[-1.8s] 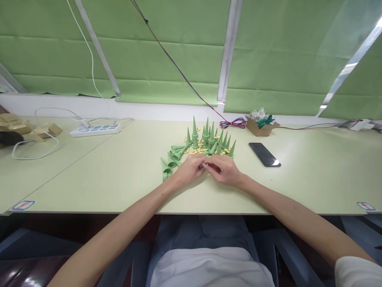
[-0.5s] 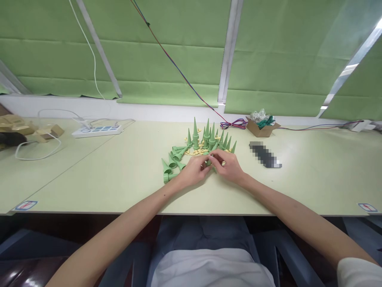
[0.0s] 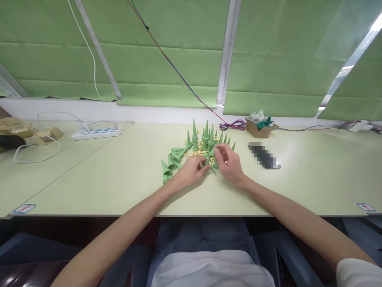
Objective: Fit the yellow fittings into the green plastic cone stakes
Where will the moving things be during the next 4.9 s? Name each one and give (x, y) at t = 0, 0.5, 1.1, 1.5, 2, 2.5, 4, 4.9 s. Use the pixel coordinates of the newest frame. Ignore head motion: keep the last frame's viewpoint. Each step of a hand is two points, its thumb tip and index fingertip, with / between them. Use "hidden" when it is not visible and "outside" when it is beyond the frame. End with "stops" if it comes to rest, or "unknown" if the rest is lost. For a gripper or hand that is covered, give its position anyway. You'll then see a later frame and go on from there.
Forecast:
green plastic cone stake: (207, 159) (197, 155) (179, 140) stops
left hand: (211, 166)/(203, 171) (201, 157)/(193, 161) (181, 139)/(179, 141) (183, 143)/(180, 145) (180, 151)/(176, 144) (178, 149)/(175, 144) (208, 165)/(206, 165) (209, 169)/(209, 162)
right hand: (215, 151)/(215, 152) (203, 168)/(209, 177) (201, 171)/(210, 180) (200, 171)/(211, 180) (200, 172)/(211, 180) (199, 172)/(212, 179) (223, 147)/(222, 159) (213, 155)/(217, 166)

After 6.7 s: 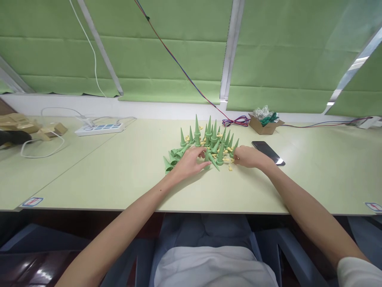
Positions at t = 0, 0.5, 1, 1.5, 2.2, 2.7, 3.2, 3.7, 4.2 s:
small yellow fitting: (230, 168) (230, 168) (230, 168) (225, 180) (199, 146) (198, 157) hidden hidden hidden
small yellow fitting: hidden hidden (230, 168) (228, 173) (219, 179) (209, 164) (213, 158) stops
left hand: (210, 162)/(207, 157) (210, 163)/(207, 158) (210, 164)/(207, 159) (224, 182)/(223, 182) (199, 148)/(199, 150) (197, 157)/(196, 161) (208, 159)/(206, 163) stops
right hand: (238, 161)/(238, 162) (237, 170)/(241, 169) (234, 171)/(237, 169) (234, 178)/(238, 176) (225, 180)/(227, 179) (210, 168)/(212, 168) (211, 160)/(212, 162) (211, 161)/(211, 156) (211, 160)/(212, 161)

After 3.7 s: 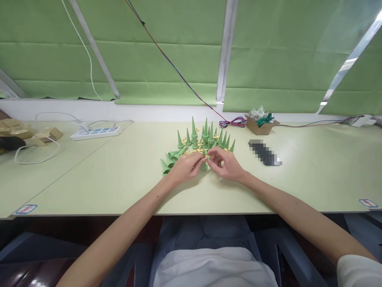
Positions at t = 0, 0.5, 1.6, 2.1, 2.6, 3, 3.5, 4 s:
green plastic cone stake: (204, 165) (204, 165) (201, 154) (202, 154) (202, 153) (201, 153) (205, 155) (209, 154)
left hand: (203, 160)/(202, 166) (204, 158)/(202, 163) (206, 154)/(200, 160) (208, 153)/(200, 159) (208, 153)/(205, 157) (208, 152)/(205, 154) (209, 157)/(208, 157) (206, 160)/(213, 151)
right hand: (208, 163)/(208, 157) (208, 162)/(209, 163) (209, 154)/(210, 157) (209, 154)/(209, 158) (209, 154)/(208, 158) (210, 153)/(210, 156) (211, 153)/(217, 161) (212, 149)/(221, 159)

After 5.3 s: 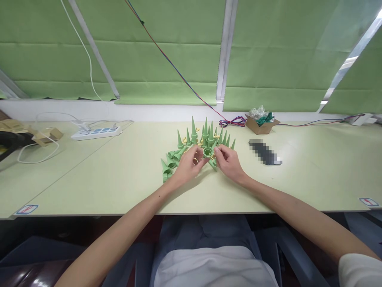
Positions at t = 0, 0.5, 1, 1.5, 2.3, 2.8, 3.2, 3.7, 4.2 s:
left hand: (210, 158)/(204, 158) (206, 149)/(205, 163) (210, 160)/(204, 165) (206, 155)/(200, 162) (210, 154)/(205, 165) (209, 159)/(206, 159) (210, 155)/(200, 168) (204, 146)/(207, 162) (208, 153)/(208, 161)

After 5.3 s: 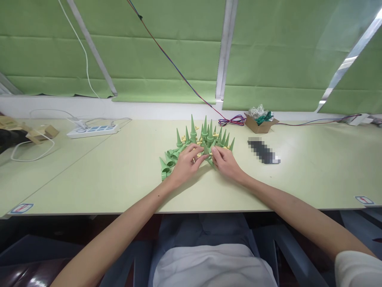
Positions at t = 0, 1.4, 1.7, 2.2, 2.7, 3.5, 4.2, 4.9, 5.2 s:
left hand: (207, 155)/(207, 155) (209, 157)/(204, 154) (202, 145)/(204, 163) (206, 149)/(201, 164) (210, 160)/(205, 161) (204, 148)/(201, 167) (210, 158)/(203, 160) (203, 145)/(204, 161) (207, 152)/(208, 161)

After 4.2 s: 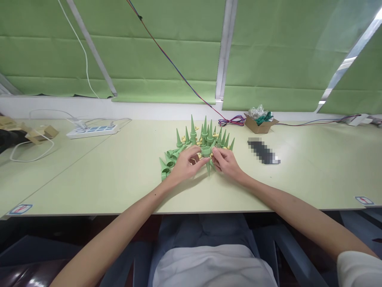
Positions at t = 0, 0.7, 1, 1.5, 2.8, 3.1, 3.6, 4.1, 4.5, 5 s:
left hand: (210, 158)/(203, 160) (203, 146)/(203, 161) (207, 152)/(208, 161) (210, 158)/(204, 161) (204, 152)/(204, 150) (205, 151)/(207, 151) (209, 157)/(206, 158) (205, 155)/(202, 159) (206, 156)/(201, 159) (210, 160)/(202, 163)
right hand: (213, 148)/(218, 163) (212, 149)/(214, 159) (211, 152)/(212, 160) (209, 151)/(218, 164) (208, 149)/(211, 164) (209, 149)/(213, 163) (207, 152)/(216, 166) stops

